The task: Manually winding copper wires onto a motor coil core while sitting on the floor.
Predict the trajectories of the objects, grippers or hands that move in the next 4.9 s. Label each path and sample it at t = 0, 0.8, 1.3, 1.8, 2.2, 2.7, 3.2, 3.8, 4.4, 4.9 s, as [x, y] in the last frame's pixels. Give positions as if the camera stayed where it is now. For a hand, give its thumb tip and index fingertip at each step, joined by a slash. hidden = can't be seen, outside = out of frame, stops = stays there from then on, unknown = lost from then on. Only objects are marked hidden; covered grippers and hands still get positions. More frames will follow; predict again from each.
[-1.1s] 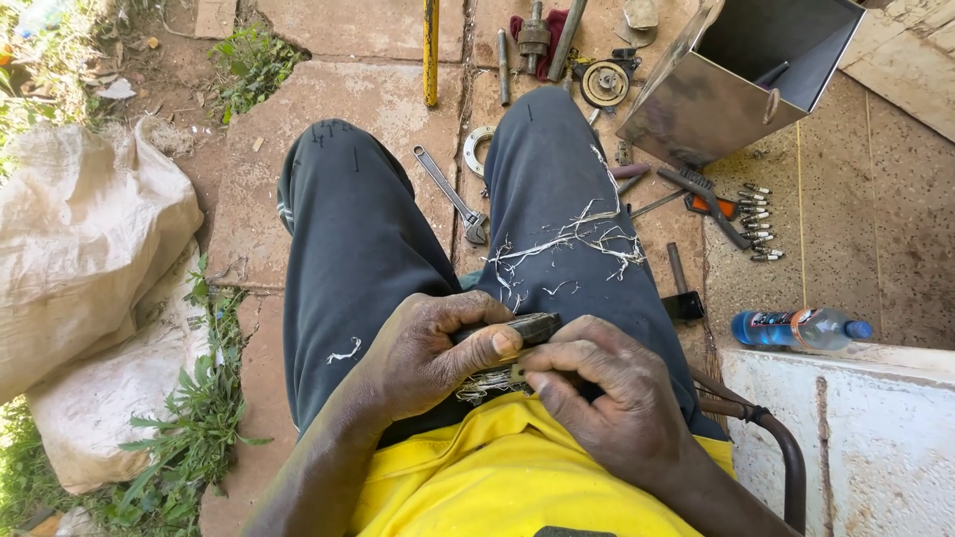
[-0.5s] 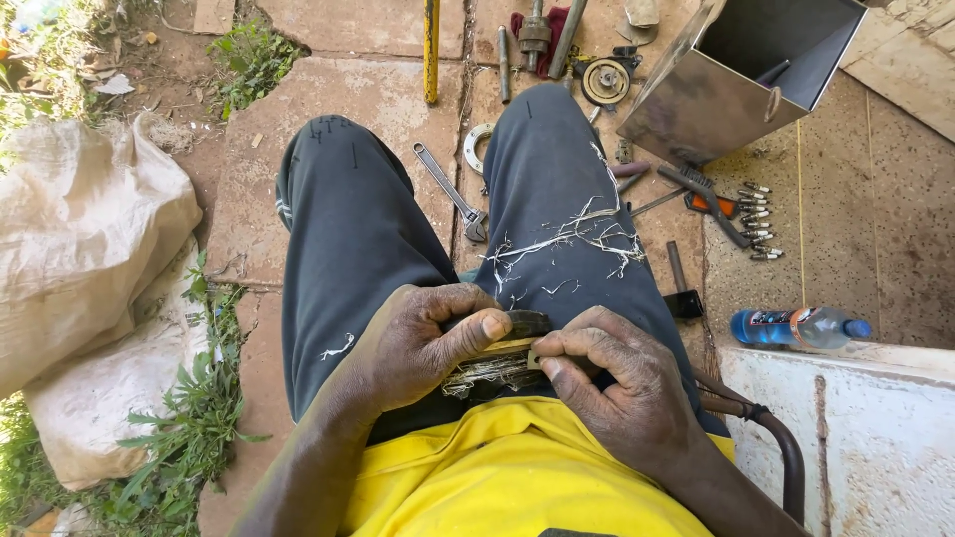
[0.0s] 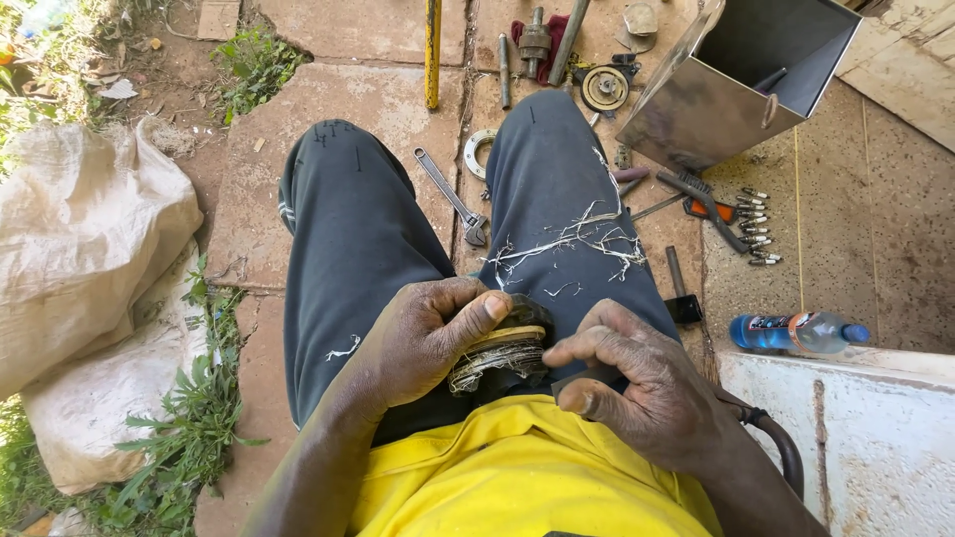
thin flat metal blade: [582, 379] hidden hidden hidden hidden [572, 366] [590, 358] [611, 347] [573, 363] [582, 384]
left hand: [502, 305]/[508, 324] [507, 305]/[502, 334] [513, 308]/[505, 338] [515, 305]/[507, 335] [512, 304]/[504, 334] [510, 302]/[509, 331] [504, 293]/[489, 351] [479, 281]/[503, 331] [472, 318]/[500, 320] [489, 322]/[508, 325]
right hand: [564, 401]/[554, 367] [556, 372]/[541, 348] [557, 371]/[540, 350] [556, 371]/[539, 346] [559, 365]/[549, 346] [551, 374]/[540, 345] [540, 383]/[537, 372] [583, 360]/[573, 352] [540, 361]/[532, 335] [561, 377]/[555, 371]

